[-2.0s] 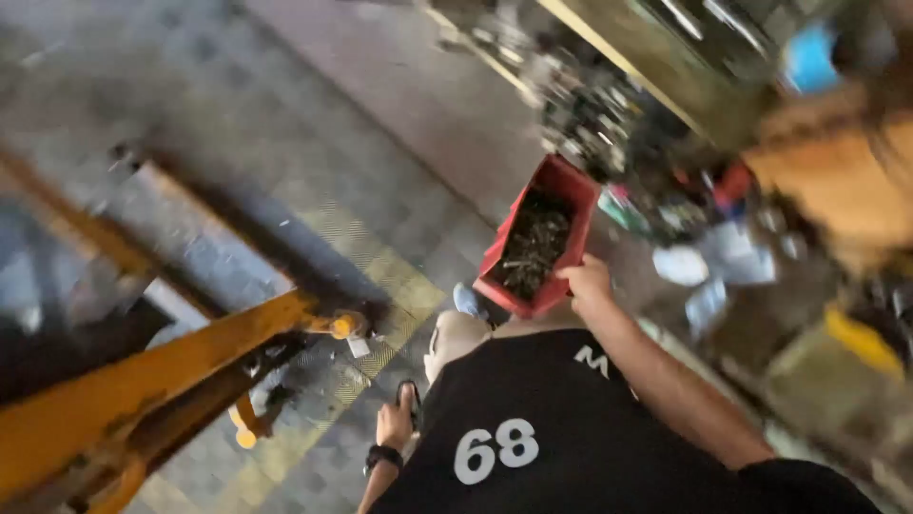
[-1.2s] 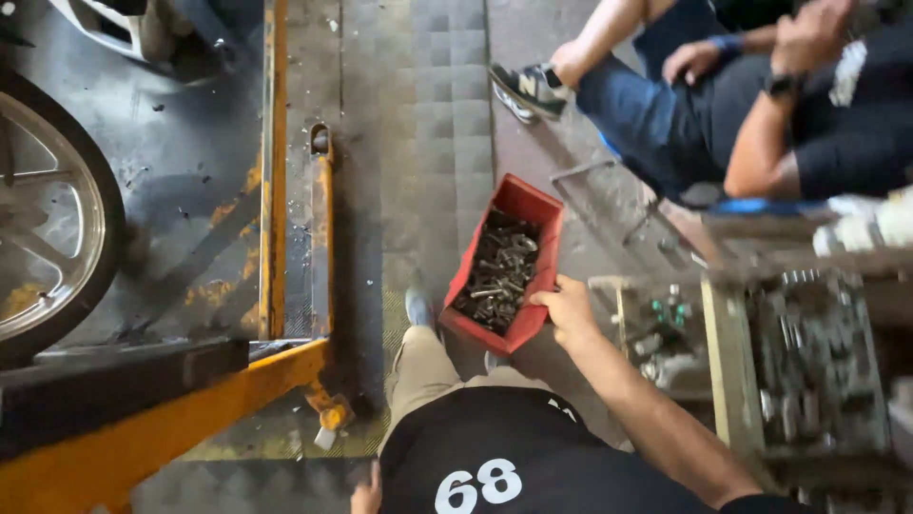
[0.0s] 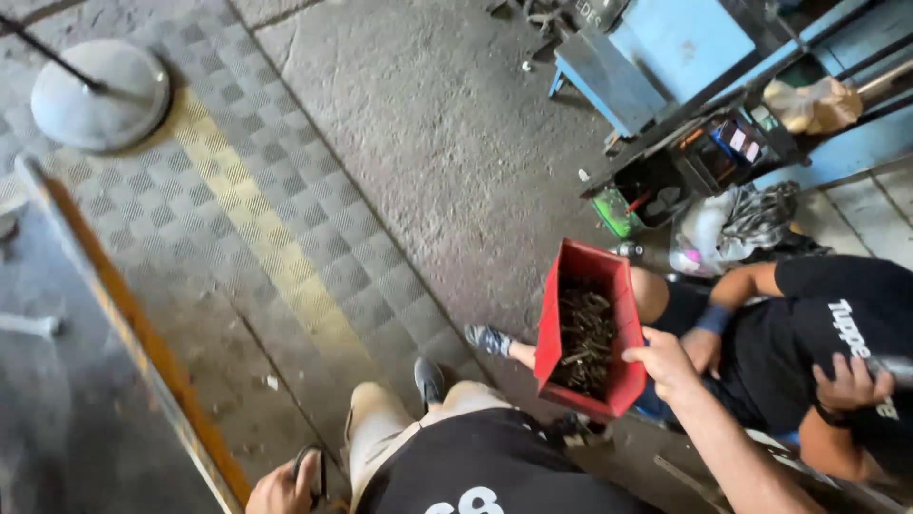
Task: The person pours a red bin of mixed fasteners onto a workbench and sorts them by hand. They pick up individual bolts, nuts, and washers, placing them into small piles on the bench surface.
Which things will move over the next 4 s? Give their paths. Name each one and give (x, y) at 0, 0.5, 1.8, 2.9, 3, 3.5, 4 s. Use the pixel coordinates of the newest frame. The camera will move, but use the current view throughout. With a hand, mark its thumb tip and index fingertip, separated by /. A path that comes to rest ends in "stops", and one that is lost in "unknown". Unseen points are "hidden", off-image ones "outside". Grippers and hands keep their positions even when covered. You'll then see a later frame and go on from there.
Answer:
red plastic parts bin: (589, 328) (546, 160) outside outside outside outside outside
round black and metal part: (310, 474) hidden hidden outside outside outside outside
pile of mixed bolts, nuts and washers: (585, 340) (537, 167) outside outside outside outside outside
right hand: (626, 358)/(620, 340) (571, 181)/(579, 162) outside outside outside outside outside

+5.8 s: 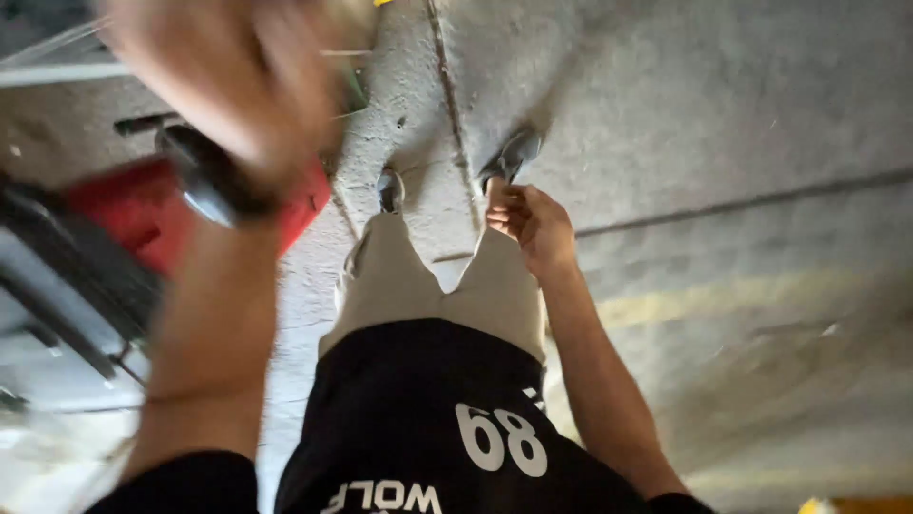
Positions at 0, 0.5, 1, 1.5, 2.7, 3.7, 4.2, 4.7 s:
round black and metal part: hidden (401, 251) (411, 257) (426, 274) (658, 247) outside outside (299, 125)
left hand: (439, 92)/outside (401, 157)/(399, 164) (383, 169)/(382, 169) (399, 159)/(403, 151) (533, 167)/(541, 146) unknown
right hand: (533, 190)/(506, 190) (397, 241)/(401, 240) (408, 257)/(407, 248) (422, 268)/(421, 271) (657, 227)/(675, 220) outside outside outside

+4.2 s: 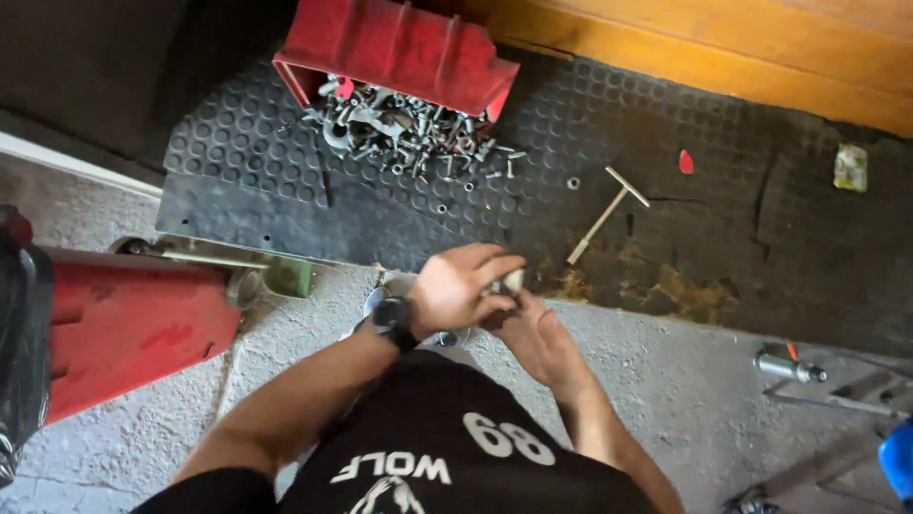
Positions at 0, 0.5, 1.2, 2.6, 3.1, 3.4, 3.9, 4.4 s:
round black and metal part: (505, 284) (285, 309) (233, 201) (264, 175) (320, 202) (318, 190) (350, 174) (464, 343)
left hand: (516, 311)/(524, 260) (285, 321)/(307, 289) (224, 201)/(235, 177) (282, 160)/(265, 129) (341, 185)/(326, 156) (346, 174)/(347, 162) (350, 212)/(367, 145) (403, 406)/(506, 368)
right hand: (557, 312)/(492, 280) (490, 311)/(496, 296) (417, 334)/(426, 307) (402, 306)/(431, 282) (474, 343)/(487, 291) (448, 328)/(471, 287) (379, 312)/(471, 265) (428, 311)/(484, 271)

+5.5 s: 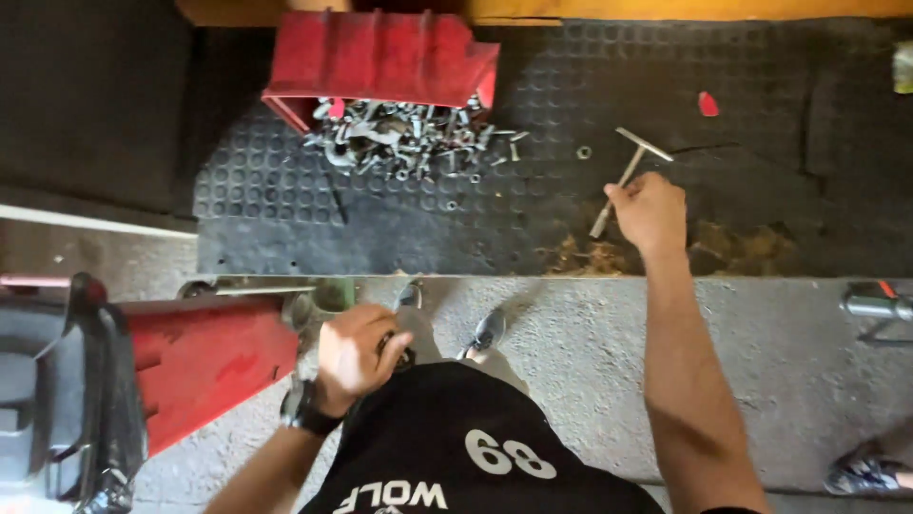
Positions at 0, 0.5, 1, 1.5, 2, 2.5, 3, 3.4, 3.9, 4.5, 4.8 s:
metal T-handle wrench: (625, 178) (634, 186) (534, 77) (508, 5) (537, 53) (442, 107) (381, 133) (426, 105) (383, 118) (409, 134) (394, 150)
round black and metal part: (391, 351) (244, 302) (270, 114) (264, 134) (257, 155) (259, 249) (265, 242) (270, 237) (272, 248) (283, 245) (284, 238)
pile of mixed bolts, nuts and washers: (407, 138) (407, 138) (407, 138) (407, 138) (407, 138) (392, 119) (378, 118) (393, 123) (359, 120) (369, 121) (375, 121)
left hand: (414, 333)/(392, 340) (240, 276)/(255, 282) (289, 132)/(272, 96) (308, 119)/(291, 99) (283, 155)/(259, 114) (287, 252)/(274, 227) (302, 235)/(286, 213) (312, 241)/(288, 214) (312, 272)/(303, 229) (322, 251)/(315, 231) (321, 248)/(314, 228)
right hand: (604, 189)/(626, 199) (624, 212)/(610, 224) (513, 90)/(511, 93) (498, 15)/(485, 51) (518, 88)/(524, 61) (429, 149)/(432, 105) (378, 174)/(376, 136) (420, 139)/(420, 105) (393, 154)/(376, 121) (417, 177)/(405, 145) (406, 188)/(391, 156)

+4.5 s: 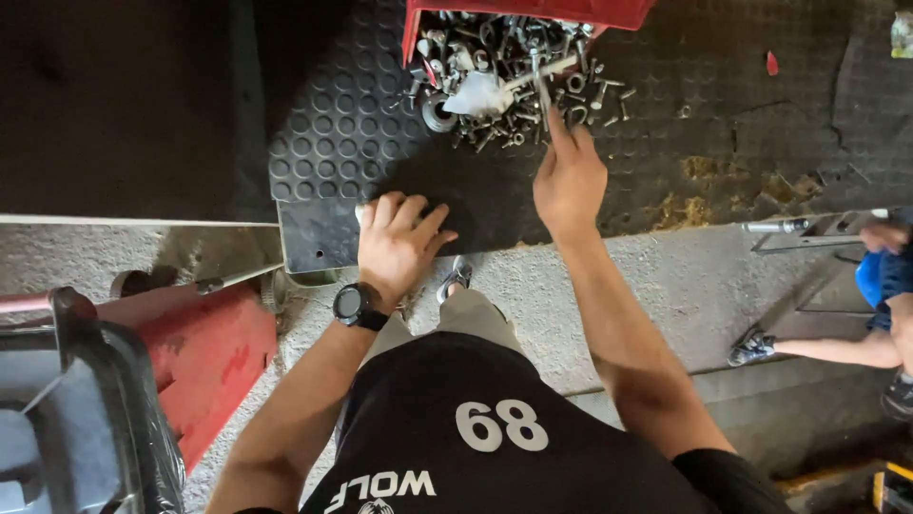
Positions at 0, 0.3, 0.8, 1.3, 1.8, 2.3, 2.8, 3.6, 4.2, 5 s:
metal T-handle wrench: (542, 94) (520, 112) (530, 149) (571, 153) (541, 101) (471, 65) (514, 58) (512, 105) (472, 140) (536, 103)
round black and metal part: (407, 228) (411, 221) (427, 210) (391, 207) (353, 205) (384, 227) stops
white paper scrap: (476, 94) (476, 94) (476, 94) (484, 97) (367, 128) stops
pile of mixed bolts, nuts and washers: (514, 80) (519, 80) (514, 79) (519, 80) (513, 85) (514, 82) (502, 82) (505, 83) (503, 85) (496, 94)
left hand: (455, 232)/(445, 210) (458, 229)/(447, 207) (461, 210)/(448, 191) (474, 157)/(471, 119) (390, 196)/(355, 174) (414, 224)/(383, 204) (416, 224)/(384, 205) (418, 228)/(388, 208) stops
right hand: (559, 143)/(551, 108) (541, 155)/(529, 120) (557, 188)/(542, 165) (592, 196)/(590, 169) (557, 145)/(550, 114) (482, 107)/(478, 73) (509, 104)/(524, 66) (521, 145)/(522, 115) (493, 168)/(483, 146) (551, 139)/(542, 114)

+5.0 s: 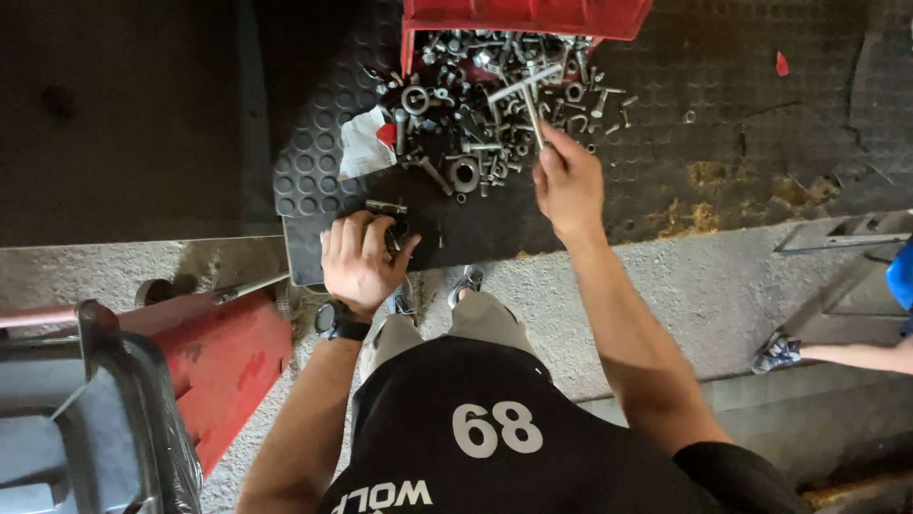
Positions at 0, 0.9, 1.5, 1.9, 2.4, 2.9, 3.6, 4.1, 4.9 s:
metal T-handle wrench: (534, 114) (551, 136) (649, 153) (647, 161) (563, 152) (541, 82) (571, 144) (567, 72) (562, 66)
round black and metal part: (388, 240) (389, 240) (395, 240) (398, 249) (496, 226) (496, 225) (490, 227) stops
left hand: (418, 237)/(390, 223) (422, 243)/(386, 221) (429, 245)/(392, 224) (425, 254)/(400, 228) (527, 235)/(517, 218) (536, 250)/(517, 224) (535, 250)/(515, 228) (538, 255)/(517, 230) (533, 249)/(515, 226)
right hand: (549, 150)/(539, 125) (564, 177)/(555, 147) (654, 197)/(655, 171) (651, 201)/(651, 179) (581, 189)/(572, 162) (554, 118)/(543, 92) (595, 170)/(577, 147) (566, 106)/(563, 81) (570, 93)/(563, 73)

